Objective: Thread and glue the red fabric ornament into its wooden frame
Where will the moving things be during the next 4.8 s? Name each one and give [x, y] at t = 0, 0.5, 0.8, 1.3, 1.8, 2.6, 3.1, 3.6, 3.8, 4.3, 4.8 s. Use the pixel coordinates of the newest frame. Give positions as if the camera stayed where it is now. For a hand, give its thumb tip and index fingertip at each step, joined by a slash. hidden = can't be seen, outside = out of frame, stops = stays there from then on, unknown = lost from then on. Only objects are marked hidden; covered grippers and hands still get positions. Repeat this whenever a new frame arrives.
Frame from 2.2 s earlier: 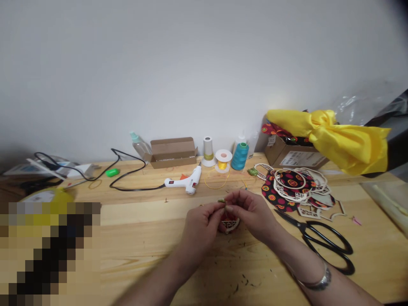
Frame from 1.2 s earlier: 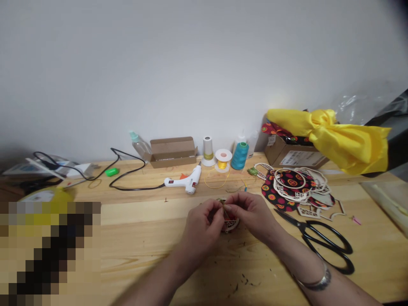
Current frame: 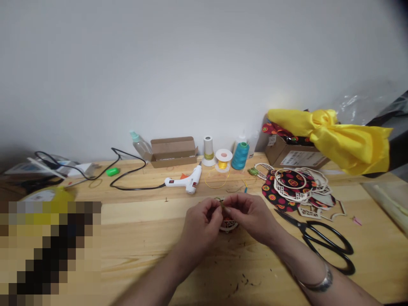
thin gold cord: [222, 204] [224, 203] [223, 204] [224, 202] [224, 203] [221, 203] [219, 202] [226, 206] [230, 206] [225, 200] [225, 205]
left hand: [222, 208]/[224, 214] [227, 206]/[230, 203] [225, 206]/[229, 207] [222, 202]/[225, 206] [223, 202]/[225, 207] [223, 202]/[225, 209] [223, 203]/[222, 208] [231, 211]/[230, 222] [230, 213]/[228, 222] [226, 205]/[224, 217] [229, 208]/[228, 219]
right hand: [226, 211]/[222, 207] [226, 209]/[223, 205] [226, 208]/[226, 204] [225, 200]/[227, 215] [226, 204]/[226, 206] [227, 212]/[225, 215] [223, 219]/[220, 216] [225, 204]/[230, 207] [232, 195]/[239, 202] [234, 190]/[238, 210] [223, 212]/[218, 215]

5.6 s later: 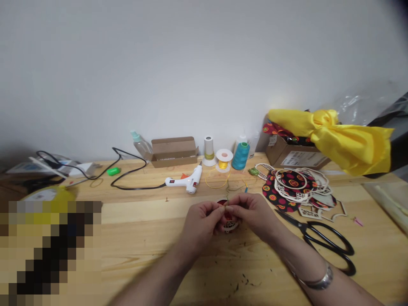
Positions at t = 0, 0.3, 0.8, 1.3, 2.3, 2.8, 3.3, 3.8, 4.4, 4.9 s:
left hand: [228, 207]/[227, 218] [228, 207]/[229, 218] [225, 206]/[232, 212] [225, 208]/[232, 215] [227, 208]/[231, 216] [227, 208]/[231, 216] [228, 207]/[232, 215] [232, 209]/[232, 213] [225, 204]/[225, 208] [224, 202]/[224, 206]

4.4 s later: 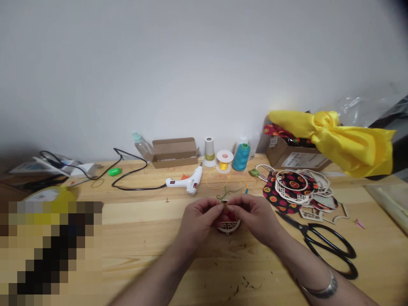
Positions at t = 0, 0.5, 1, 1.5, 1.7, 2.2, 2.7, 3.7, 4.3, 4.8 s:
right hand: [229, 207]/[226, 209] [228, 209]/[225, 214] [229, 212]/[224, 213] [226, 220]/[223, 221] [230, 210]/[226, 213] [229, 213]/[225, 209] [229, 215]/[224, 209] [229, 213]/[225, 213] [232, 205]/[225, 205] [231, 204]/[226, 211]

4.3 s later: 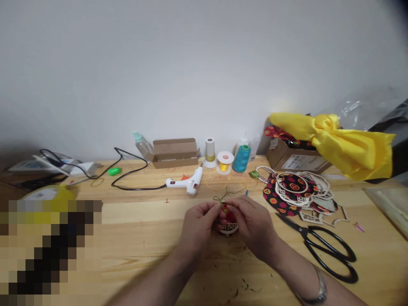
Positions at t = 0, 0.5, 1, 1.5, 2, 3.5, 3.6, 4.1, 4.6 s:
thin gold cord: [222, 204] [223, 203] [226, 208] [228, 208] [228, 208] [227, 210] [227, 211] [228, 211] [231, 211]
left hand: [224, 204]/[224, 214] [226, 206]/[226, 219] [231, 211]/[231, 221] [232, 212]/[232, 222] [230, 210]/[232, 217] [226, 207]/[233, 224] [226, 208]/[232, 224] [228, 211]/[230, 219] [235, 215]/[232, 224]
right hand: [232, 206]/[225, 207] [232, 205]/[226, 213] [226, 210]/[230, 213] [229, 209]/[232, 217] [229, 210]/[232, 216] [230, 211]/[229, 217] [230, 211]/[229, 218] stops

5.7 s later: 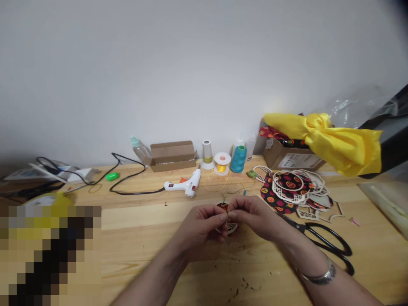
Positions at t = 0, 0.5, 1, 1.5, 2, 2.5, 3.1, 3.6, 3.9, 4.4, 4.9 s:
thin gold cord: [227, 212] [225, 207] [225, 207] [224, 206] [220, 203] [224, 204] [225, 207] [225, 208] [226, 206] stops
left hand: [228, 215]/[228, 222] [226, 208]/[227, 216] [226, 209]/[227, 217] [224, 208]/[228, 214] [222, 207]/[227, 209] [224, 207]/[228, 212] [225, 209]/[231, 214] [228, 213]/[231, 220] [227, 212]/[231, 221] [227, 213]/[232, 216] [225, 210]/[230, 218]
right hand: [227, 215]/[230, 220] [226, 209]/[225, 210] [227, 207]/[227, 212] [227, 208]/[228, 216] [228, 216]/[218, 210] [227, 201]/[227, 203] [226, 206]/[227, 210] [226, 211]/[225, 210] [225, 210]/[227, 211] [225, 208]/[230, 212] [231, 197]/[229, 204]

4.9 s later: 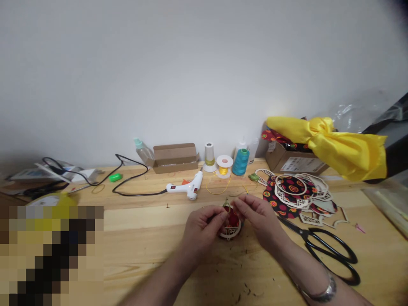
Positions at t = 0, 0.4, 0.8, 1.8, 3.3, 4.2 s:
thin gold cord: [229, 207] [224, 209] [224, 213] [226, 207] [228, 214] [230, 215]
left hand: [228, 214]/[232, 221] [225, 214]/[228, 225] [223, 214]/[223, 225] [230, 212]/[233, 205] [232, 216]/[231, 228] [233, 220]/[233, 229]
right hand: [233, 200]/[231, 207] [230, 215]/[220, 208] [231, 215]/[223, 216] [227, 210]/[225, 217] [227, 216]/[223, 215] [229, 210]/[233, 219]

